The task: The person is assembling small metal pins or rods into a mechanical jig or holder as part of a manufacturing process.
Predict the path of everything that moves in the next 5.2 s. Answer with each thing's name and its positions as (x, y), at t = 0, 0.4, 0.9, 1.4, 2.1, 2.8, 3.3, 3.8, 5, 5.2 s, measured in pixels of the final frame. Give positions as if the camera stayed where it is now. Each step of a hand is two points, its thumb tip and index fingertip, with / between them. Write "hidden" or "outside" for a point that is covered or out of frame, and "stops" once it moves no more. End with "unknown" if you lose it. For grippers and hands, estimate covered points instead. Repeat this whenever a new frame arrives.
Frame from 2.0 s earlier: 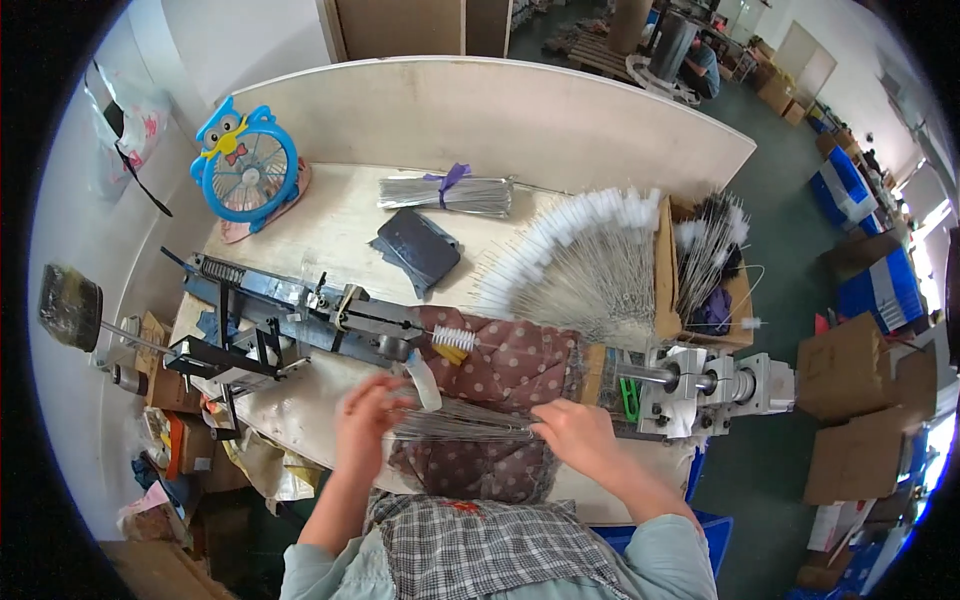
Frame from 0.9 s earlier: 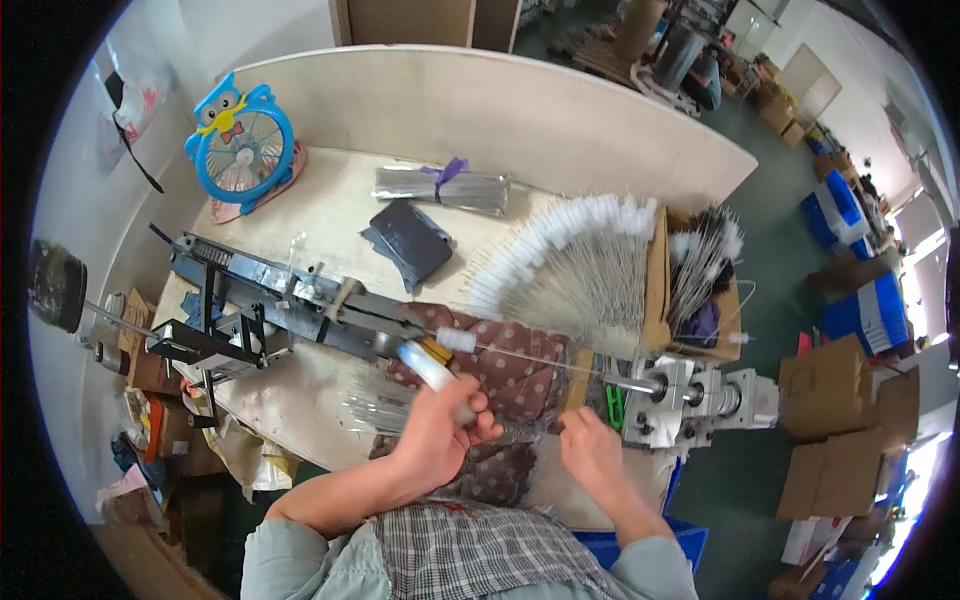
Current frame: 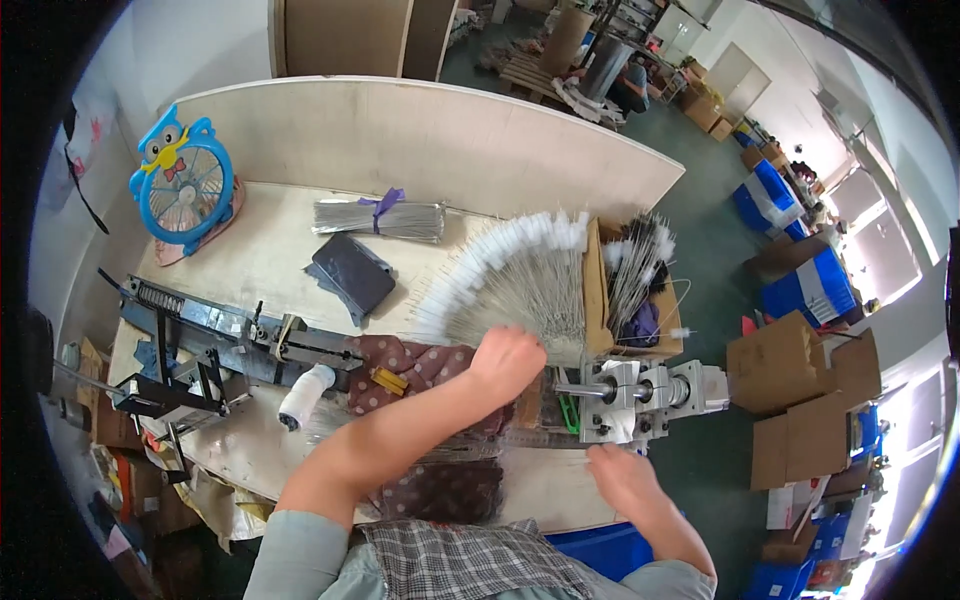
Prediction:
white clamp lever handle: (305, 396) (305, 396) (305, 396) (306, 401) (368, 406) (358, 405) (358, 405) (358, 405) hidden hidden
small yellow bristle clip: (389, 381) (389, 381) (389, 381) (389, 381) (389, 381) (400, 404) (442, 378) (453, 392) (412, 359) (402, 359)
thin metal brush wire: (533, 447) (538, 371) (443, 399) (355, 361) (415, 374) stops
tuft of white bristles: hidden hidden hidden hidden hidden (237, 407) (417, 384) (411, 365) (385, 361) (378, 362)
left hand: (523, 361)/(525, 355) (461, 403)/(470, 388) (370, 436)/(372, 423) (326, 393)/(350, 400) (390, 410)/(384, 412) (226, 410)/(237, 414) (409, 396)/(419, 402) (405, 375)/(417, 379) (380, 368)/(390, 368) (381, 371)/(387, 371)
right hand: (603, 466)/(595, 459) (594, 380)/(584, 366) (507, 384)/(506, 375) (381, 366)/(382, 360) (422, 403)/(417, 392) (409, 410)/(414, 399) (462, 376)/(459, 361) (468, 386)/(467, 373) (406, 376)/(401, 354) (411, 379)/(401, 363)

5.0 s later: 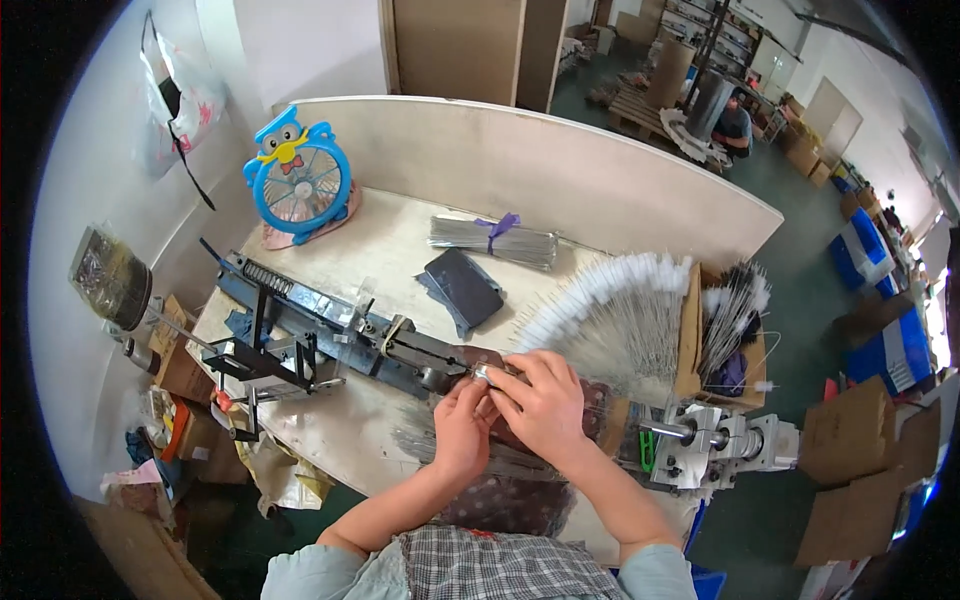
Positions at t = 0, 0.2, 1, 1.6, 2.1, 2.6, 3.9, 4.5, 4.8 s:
white clamp lever handle: hidden hidden hidden hidden hidden hidden (448, 403) (408, 394) (408, 394)
small yellow bristle clip: (507, 375) (499, 373) hidden hidden hidden (493, 400) stops
thin metal brush wire: (489, 374) (489, 374) (489, 374) (489, 374) (489, 374) (489, 374) (489, 374) (527, 416) (536, 384)
thin metal brush wire: hidden hidden hidden hidden hidden hidden hidden (628, 310) (625, 333)
tuft of white bristles: (482, 372) (475, 372) (487, 379) (490, 377) (496, 383) (496, 383) (496, 383) (505, 414) (506, 378)
left hand: (475, 378)/(485, 380) (476, 381)/(481, 382) (477, 381)/(483, 384) (484, 385)/(486, 382) (432, 376)/(479, 386) (462, 408)/(474, 397) (486, 404)/(497, 416) (611, 430)/(614, 417) (610, 405)/(609, 399)
right hand: (499, 389)/(499, 368) (503, 393)/(497, 377) (501, 390)/(498, 374) (509, 395)/(507, 376) (526, 407)/(527, 393) (543, 455)/(540, 437) (581, 463)/(575, 449) (657, 389)/(654, 377) (641, 393)/(643, 380)

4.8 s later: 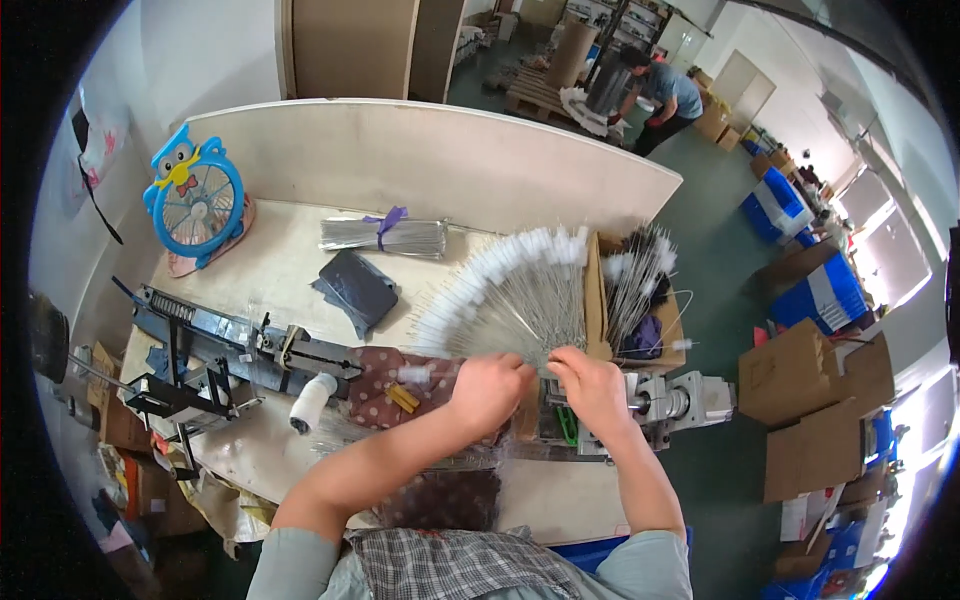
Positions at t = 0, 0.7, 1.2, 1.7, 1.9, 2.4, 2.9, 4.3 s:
white clamp lever handle: (312, 402) (314, 404) (369, 420) (360, 413) stops
small yellow bristle clip: (402, 397) (402, 397) (402, 397) (403, 408) (419, 413) (419, 425) (456, 383) (409, 377)
thin metal brush wire: (522, 312) (367, 371) (363, 374) (423, 383) stops
tuft of white bristles: hidden hidden hidden hidden hidden (242, 413) (431, 388) (381, 377)
left hand: (523, 385)/(521, 379) (318, 415)/(336, 418) (381, 406)/(371, 423) (381, 423)/(371, 419) (280, 409)/(288, 411) (247, 417)/(254, 421) (435, 389)/(445, 395) (363, 376)/(390, 373)
right hand: (551, 369)/(551, 356) (374, 381)/(377, 373) (384, 375)/(386, 367) (403, 415)/(403, 399) (416, 421)/(417, 410) (424, 428)/(424, 412) (469, 387)/(468, 375) (392, 387)/(395, 366)

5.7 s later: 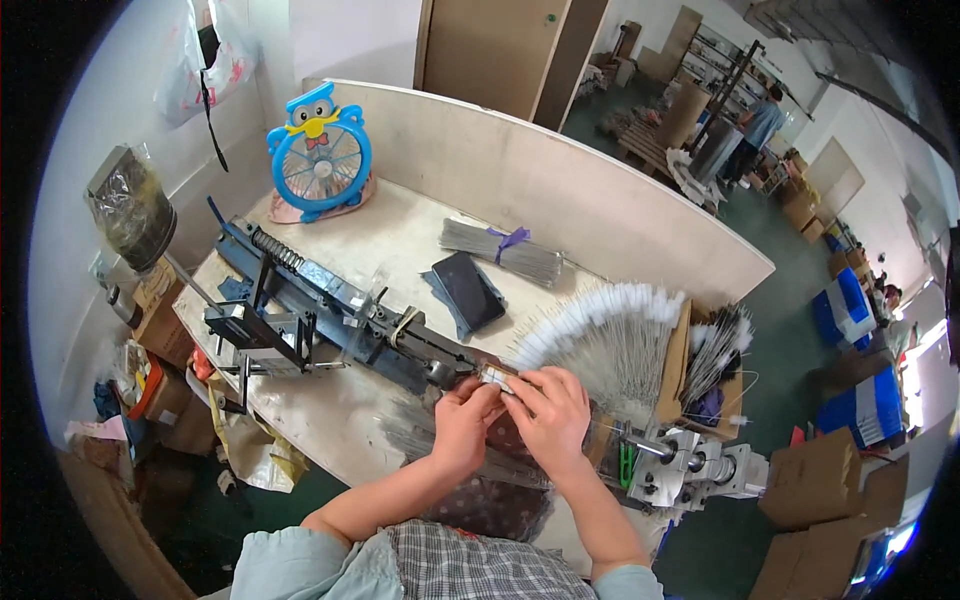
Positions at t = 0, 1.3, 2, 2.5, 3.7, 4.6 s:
tuft of white bristles: (495, 378) (499, 375) (524, 385) (524, 385) (524, 385) hidden
black feeder crank handle: (233, 406) (233, 406) (233, 406) (209, 369) (234, 403) (234, 403)
left hand: (492, 385)/(495, 381) (488, 382)/(495, 381) (462, 411)/(467, 398) (202, 370)/(213, 375) (470, 425)/(493, 447) (582, 420)/(596, 401)
right hand: (512, 396)/(515, 379) (518, 401)/(525, 381) (531, 460)/(535, 455) (508, 476)/(515, 472) (553, 481)/(548, 469) (609, 425)/(607, 416)

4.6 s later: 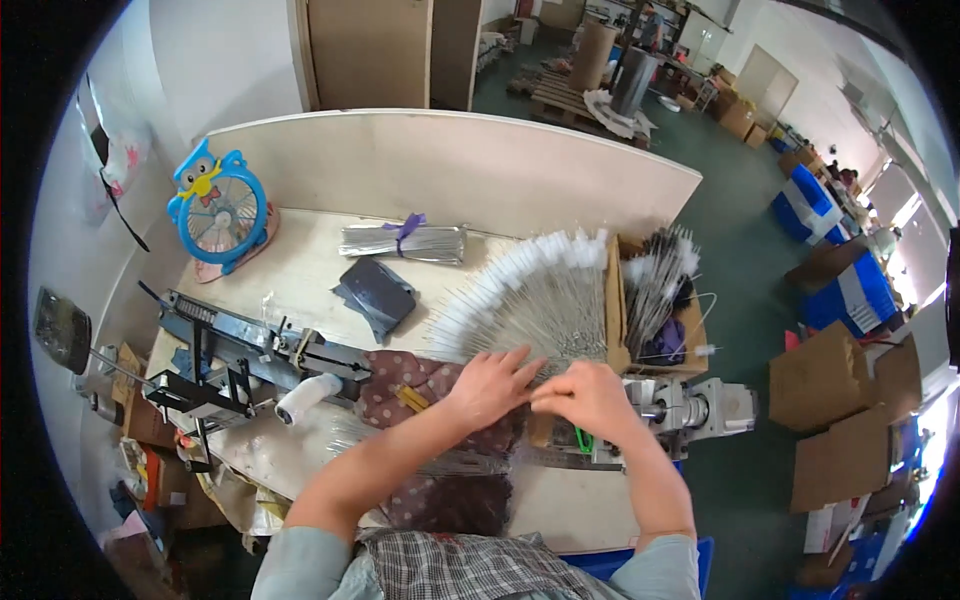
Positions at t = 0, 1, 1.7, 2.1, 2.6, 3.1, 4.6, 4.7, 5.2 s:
white clamp lever handle: (306, 397) (306, 397) (388, 418) (380, 406) stops
small yellow bristle clip: (413, 399) (413, 399) (413, 399) (413, 399) (421, 406) (439, 420) (431, 371) (423, 380) (421, 373)
thin metal brush wire: hidden (407, 381) (381, 370) (401, 375) stops
tuft of white bristles: hidden hidden hidden hidden hidden (288, 407) (422, 377) (418, 378) (410, 374)
left hand: (526, 393)/(536, 371) (411, 440)/(411, 429) (404, 412)/(389, 431) (407, 417)/(403, 420) (272, 409)/(285, 415) (285, 416)/(294, 418) (396, 377)/(431, 384) (387, 376)/(422, 378) (402, 383)/(413, 385)
right hand: (548, 396)/(545, 385) (447, 393)/(447, 382) (397, 380)/(399, 373) (432, 421)/(427, 406) (429, 415)/(432, 399) (458, 425)/(458, 408) (425, 387)/(432, 373) (416, 393)/(423, 366) (424, 390)/(417, 372)

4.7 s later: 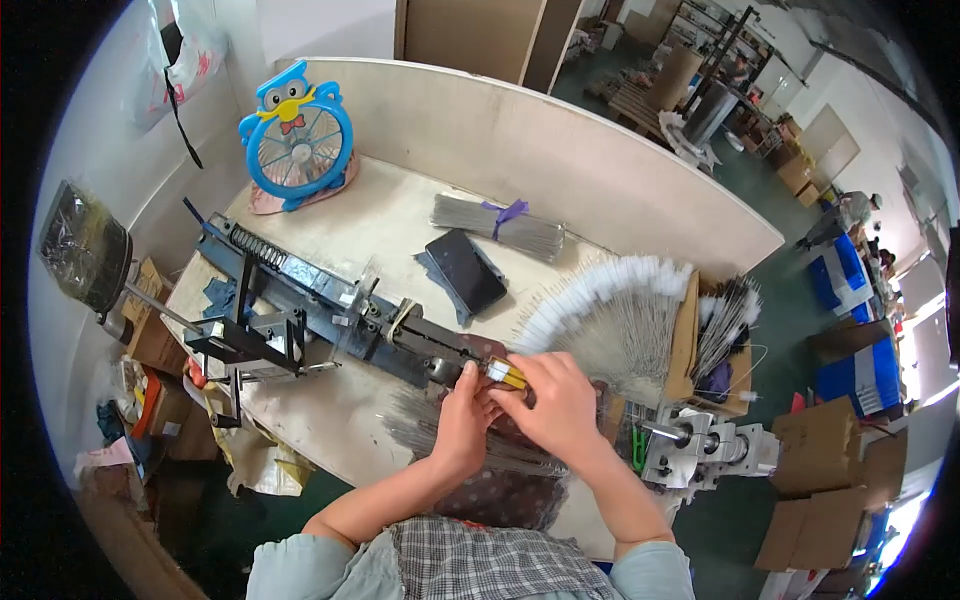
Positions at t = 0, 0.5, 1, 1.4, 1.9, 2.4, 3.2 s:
left hand: (470, 365)/(504, 373) (487, 375)/(498, 379) (493, 378)/(497, 380) (491, 376)/(498, 382) (477, 373)/(492, 374) (495, 377)/(502, 371) (452, 405)/(456, 387)
right hand: (503, 389)/(515, 363) (512, 387)/(512, 369) (517, 391)/(514, 367) (515, 385)/(522, 363) (506, 385)/(513, 362) (521, 393)/(525, 370) (561, 455)/(562, 443)

